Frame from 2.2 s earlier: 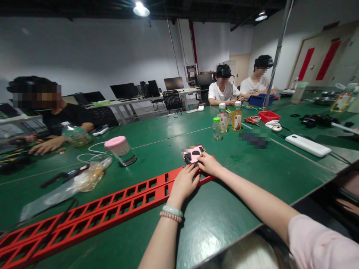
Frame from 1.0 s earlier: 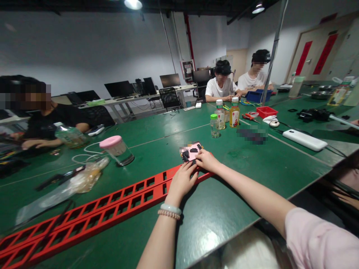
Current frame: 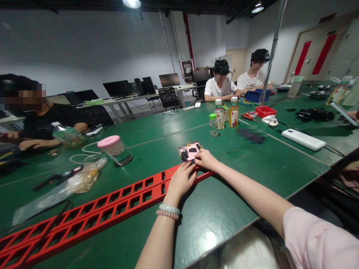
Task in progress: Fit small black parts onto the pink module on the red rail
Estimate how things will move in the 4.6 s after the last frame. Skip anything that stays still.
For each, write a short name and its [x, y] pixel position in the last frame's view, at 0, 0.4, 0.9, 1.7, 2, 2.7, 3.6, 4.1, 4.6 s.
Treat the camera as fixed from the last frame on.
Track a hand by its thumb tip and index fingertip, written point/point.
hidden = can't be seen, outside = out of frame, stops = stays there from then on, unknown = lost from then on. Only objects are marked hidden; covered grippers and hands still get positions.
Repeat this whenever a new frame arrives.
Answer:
small black plastic part: [198, 147] [198, 147] [198, 147] [198, 149] [197, 150] [197, 159] [197, 168] [196, 170] [190, 174]
left hand: [196, 173]/[198, 165] [196, 173]/[198, 165] [196, 173]/[198, 165] [195, 175]/[197, 168] [195, 177]/[196, 170] [196, 179]/[198, 173] [185, 179]/[186, 174] [185, 179]/[185, 177] [184, 180]/[185, 178]
right hand: [195, 160]/[194, 160] [195, 160]/[194, 158] [194, 160]/[195, 163] [197, 152]/[196, 150] [198, 155]/[193, 150] [194, 162]/[191, 158] [197, 171]/[193, 167] [197, 173]/[193, 168] [196, 178]/[189, 173]

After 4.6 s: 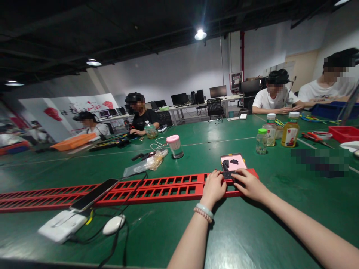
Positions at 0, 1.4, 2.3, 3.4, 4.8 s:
small black plastic part: [231, 178] [227, 185] [226, 186] [227, 186] hidden
right hand: [237, 184]/[230, 176] [230, 190]/[224, 181] [229, 190]/[224, 183] [230, 189]/[224, 183] [236, 168]/[231, 164]

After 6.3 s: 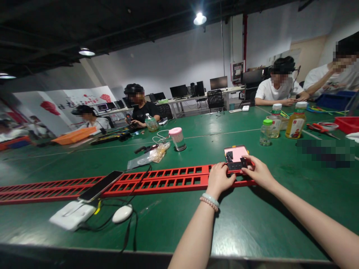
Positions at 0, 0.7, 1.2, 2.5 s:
small black plastic part: [244, 162] [239, 174] stops
right hand: [243, 169]/[242, 159] [238, 181]/[236, 169] [237, 181]/[235, 170] [238, 179]/[233, 172]

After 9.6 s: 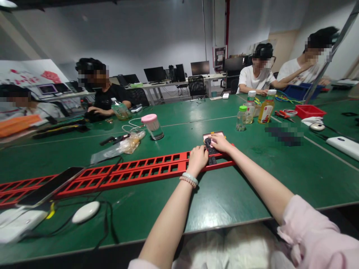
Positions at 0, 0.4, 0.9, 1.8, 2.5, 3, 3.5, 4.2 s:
small black plastic part: [209, 140] [212, 141] [212, 142] [217, 140] [222, 150] [218, 155] stops
left hand: [207, 150]/[206, 150] [208, 151]/[207, 151] [210, 151]/[209, 149] [209, 151]/[209, 149] [209, 152]/[211, 147] [213, 155]/[214, 150] stops
right hand: [211, 144]/[208, 138] [212, 144]/[212, 142] [214, 143]/[211, 142] [215, 142]/[214, 139] [218, 156]/[218, 147] [216, 163]/[213, 155] [215, 164]/[212, 155] [214, 164]/[214, 158]

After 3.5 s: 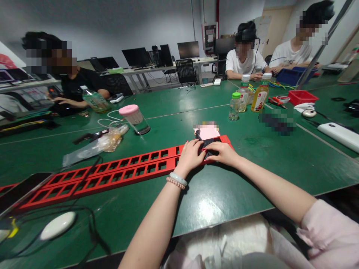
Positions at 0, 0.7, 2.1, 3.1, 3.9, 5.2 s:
small black plastic part: [197, 134] [197, 134] [197, 134] [195, 135] [196, 134] [207, 151]
left hand: [205, 151]/[205, 143] [205, 151]/[205, 143] [205, 151]/[204, 144] [201, 154]/[202, 146] [202, 153]/[203, 145] [201, 163]/[208, 156]
right hand: [207, 160]/[203, 150] [206, 160]/[206, 153] [207, 157]/[207, 158] [197, 138]/[194, 135] [201, 134]/[196, 131] [211, 157]/[206, 147]

